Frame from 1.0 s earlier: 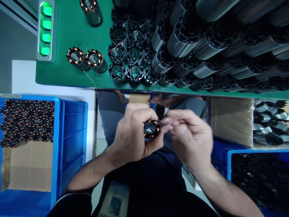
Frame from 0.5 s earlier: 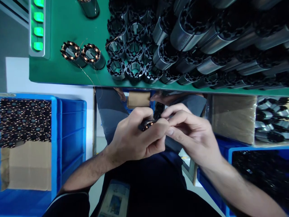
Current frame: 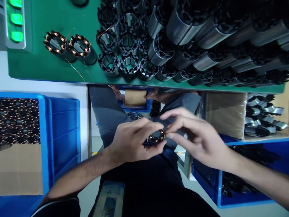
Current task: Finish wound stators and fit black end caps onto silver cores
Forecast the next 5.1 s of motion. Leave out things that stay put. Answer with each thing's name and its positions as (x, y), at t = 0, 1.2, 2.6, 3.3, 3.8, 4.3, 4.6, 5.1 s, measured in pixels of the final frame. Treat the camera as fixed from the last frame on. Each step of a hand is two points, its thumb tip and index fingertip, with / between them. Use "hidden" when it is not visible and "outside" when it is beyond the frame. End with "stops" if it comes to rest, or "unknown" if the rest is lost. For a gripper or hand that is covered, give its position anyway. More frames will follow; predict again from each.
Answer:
copper-wound stator: (155, 136) (157, 137) (87, 97) (51, 68) (24, 45) stops
copper-wound stator: (80, 2) (80, 2) (80, 2) outside (155, 126) (179, 108) (175, 100) (163, 119)
left hand: (162, 139)/(161, 130) (158, 138)/(165, 130) (90, 102)/(87, 102) (72, 5)/outside unknown
right hand: (167, 137)/(167, 143) (175, 150)/(202, 151) unknown

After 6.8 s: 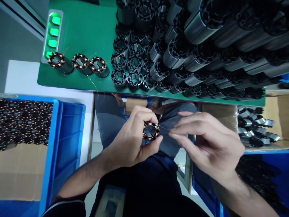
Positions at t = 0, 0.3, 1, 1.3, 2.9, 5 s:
copper-wound stator: (151, 131) (152, 129) (154, 141) (156, 147) (162, 150) (128, 128)
left hand: (163, 136)/(160, 124) (162, 129)/(156, 123) (162, 144)/(152, 127) (165, 155)/(167, 143) (163, 148)/(166, 144) (139, 127)/(130, 131)
right hand: (166, 135)/(172, 133) (155, 127)/(154, 123) (160, 137)/(166, 145) (175, 155)/(174, 151) (166, 153)/(182, 157) unknown

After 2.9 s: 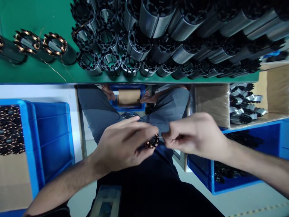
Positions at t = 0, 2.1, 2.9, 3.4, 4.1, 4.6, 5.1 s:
copper-wound stator: (152, 142) (107, 124) (113, 124) (114, 108) (114, 105) outside hidden
blue-handled wire cutters: hidden hidden (139, 126) (136, 115) (134, 114) hidden hidden
left hand: (153, 140)/(156, 135) (121, 121)/(108, 128) (125, 120)/(114, 126) (113, 107)/(117, 109) (113, 102)/(120, 108) outside outside

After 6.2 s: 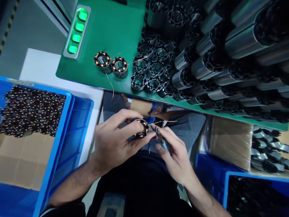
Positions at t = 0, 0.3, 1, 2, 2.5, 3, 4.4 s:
copper-wound stator: (140, 128) (142, 133) (147, 122) (147, 119) (5, 139) hidden hidden
copper-wound stator: (103, 62) (103, 62) (103, 62) (103, 62) (103, 62) (103, 62) (137, 135)
blue-handled wire cutters: (159, 136) (161, 138) (157, 136) (159, 129) (151, 128) (146, 128) (157, 141)
left hand: (154, 131)/(143, 131) (155, 133)/(143, 137) (155, 131)/(145, 127) (161, 122)/(150, 122) (19, 141)/(7, 145) (33, 135)/(11, 136) (151, 137)/(139, 138)
right hand: (154, 141)/(147, 123) (156, 143)/(148, 126) (154, 134)/(152, 119) (154, 131)/(152, 115) unknown

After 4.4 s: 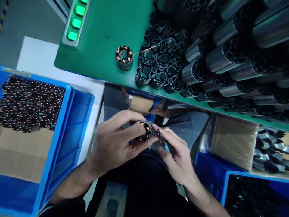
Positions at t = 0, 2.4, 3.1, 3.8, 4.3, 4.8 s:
copper-wound stator: (124, 57) (124, 57) (112, 70) (142, 131) (136, 121) (149, 120)
blue-handled wire cutters: (162, 139) (146, 124) (153, 130) (162, 139) (163, 130) (157, 131)
left hand: (156, 135)/(144, 135) (39, 133)/(23, 132) (126, 78)/(117, 79) (156, 134)/(144, 134) (152, 130)/(140, 128) (159, 123)/(150, 123)
right hand: (158, 143)/(150, 124) (143, 128)/(142, 123) (151, 135)/(146, 125) (159, 146)/(148, 128) (158, 135)/(150, 120) (152, 131)/(154, 113)

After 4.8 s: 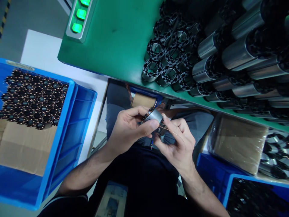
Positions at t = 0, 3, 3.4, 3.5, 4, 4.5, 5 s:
blue-handled wire cutters: (162, 131) (111, 36) stops
right hand: (156, 130)/(159, 111) (262, 176)/(251, 162) outside outside outside (288, 159)/outside outside

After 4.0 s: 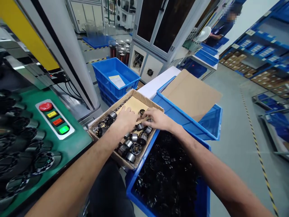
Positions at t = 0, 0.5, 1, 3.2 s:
left hand: (132, 122)/(136, 122) (134, 117)/(135, 116) (132, 124)/(134, 119) unknown

